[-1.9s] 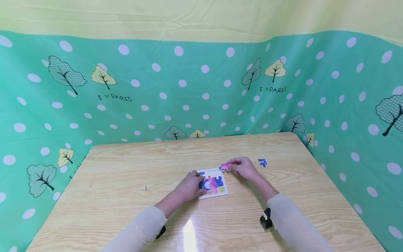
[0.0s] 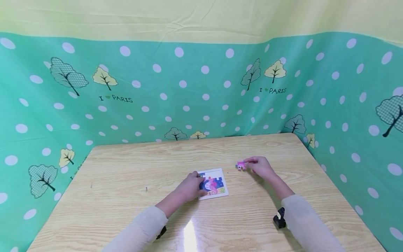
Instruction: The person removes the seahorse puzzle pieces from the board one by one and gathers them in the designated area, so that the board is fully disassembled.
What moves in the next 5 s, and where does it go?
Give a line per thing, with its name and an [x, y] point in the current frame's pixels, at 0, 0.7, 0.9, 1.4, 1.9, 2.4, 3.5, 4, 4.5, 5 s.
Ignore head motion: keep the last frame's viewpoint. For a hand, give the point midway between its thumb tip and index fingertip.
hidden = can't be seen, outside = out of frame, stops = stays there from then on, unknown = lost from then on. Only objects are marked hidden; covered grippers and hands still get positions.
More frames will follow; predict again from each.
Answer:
pink puzzle piece with seahorse eye: [241, 165] [246, 164] [248, 164] [251, 164] stops
right hand: [244, 164] [249, 163] [250, 162] [254, 162] [255, 163] [255, 162] [252, 164] [252, 164] [252, 164] [242, 164]

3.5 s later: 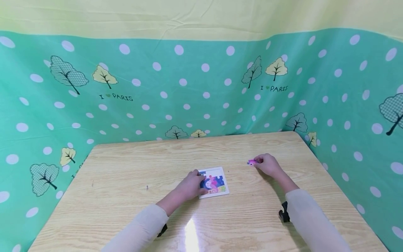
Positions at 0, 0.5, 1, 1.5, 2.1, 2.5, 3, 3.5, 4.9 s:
right hand: [253, 163] [253, 162] [252, 163] [243, 163] [226, 165] [219, 168] [207, 174] [203, 178] [202, 179]

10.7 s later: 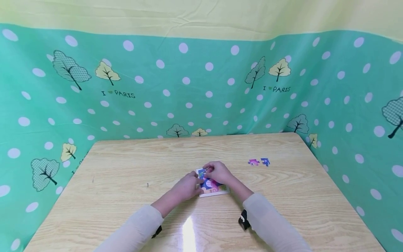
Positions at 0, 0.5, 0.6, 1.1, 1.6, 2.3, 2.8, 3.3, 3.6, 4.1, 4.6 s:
blue and green corner puzzle piece: [202, 173] [202, 173] [202, 172] [203, 171] [205, 170] [208, 168] [209, 168] [211, 167] [213, 166] [218, 165] [223, 164]
right hand: [202, 173] [202, 173] [202, 173] [202, 171] [204, 169] [208, 167] [210, 167] [211, 166] [213, 165] [218, 164] [223, 163]

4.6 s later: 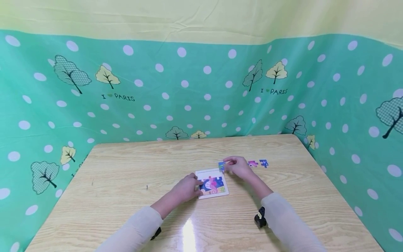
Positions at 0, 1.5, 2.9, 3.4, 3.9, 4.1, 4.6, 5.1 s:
blue and green corner puzzle piece: [222, 166] [235, 165] stops
right hand: [222, 165] [235, 164] [238, 165] [236, 167] [236, 167] [237, 167] [236, 167] [229, 171]

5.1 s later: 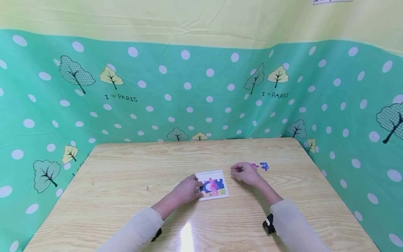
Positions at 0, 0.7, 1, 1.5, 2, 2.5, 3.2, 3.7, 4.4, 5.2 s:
right hand: [230, 173] [223, 178] [220, 179] [218, 181] stops

